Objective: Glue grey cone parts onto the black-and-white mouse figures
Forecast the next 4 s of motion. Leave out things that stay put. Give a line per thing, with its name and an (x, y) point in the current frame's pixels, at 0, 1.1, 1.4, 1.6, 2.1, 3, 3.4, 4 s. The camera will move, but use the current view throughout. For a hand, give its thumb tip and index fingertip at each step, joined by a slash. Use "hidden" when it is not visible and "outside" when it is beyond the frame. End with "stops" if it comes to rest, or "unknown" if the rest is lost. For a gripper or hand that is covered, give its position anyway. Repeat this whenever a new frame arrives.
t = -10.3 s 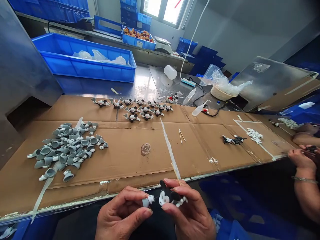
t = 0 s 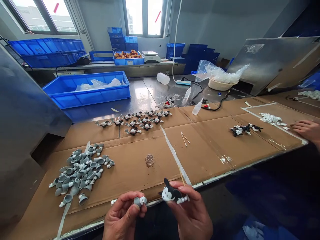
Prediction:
grey cone part with white tip: (140, 201) (140, 188) (140, 186) (133, 179) (130, 178) (124, 183) stops
black-and-white mouse figure: (173, 193) (173, 169) (176, 169) (178, 169) (161, 155) (150, 151) stops
thin wooden glue swab: (182, 176) (179, 161) (182, 159) (184, 158) (153, 158) (145, 158) stops
right hand: (171, 198)/(179, 190) (171, 172)/(173, 163) (173, 172)/(177, 164) (175, 172)/(180, 165) (160, 158)/(160, 151) (150, 155)/(148, 149) stops

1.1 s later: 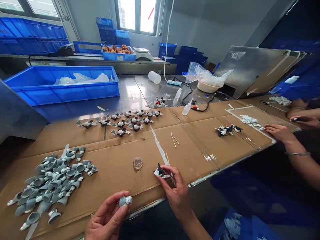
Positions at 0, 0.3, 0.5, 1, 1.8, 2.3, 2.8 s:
grey cone part with white tip: (125, 199) (125, 195) (118, 187) (114, 186) (107, 193) stops
black-and-white mouse figure: (162, 173) (165, 173) (167, 173) (150, 159) (138, 155) stops
thin wooden glue swab: (169, 165) (172, 162) (174, 161) (142, 163) (133, 163) stops
right hand: (160, 176)/(162, 167) (163, 176)/(166, 168) (164, 176)/(169, 169) (149, 163)/(149, 155) (138, 160)/(136, 152) stops

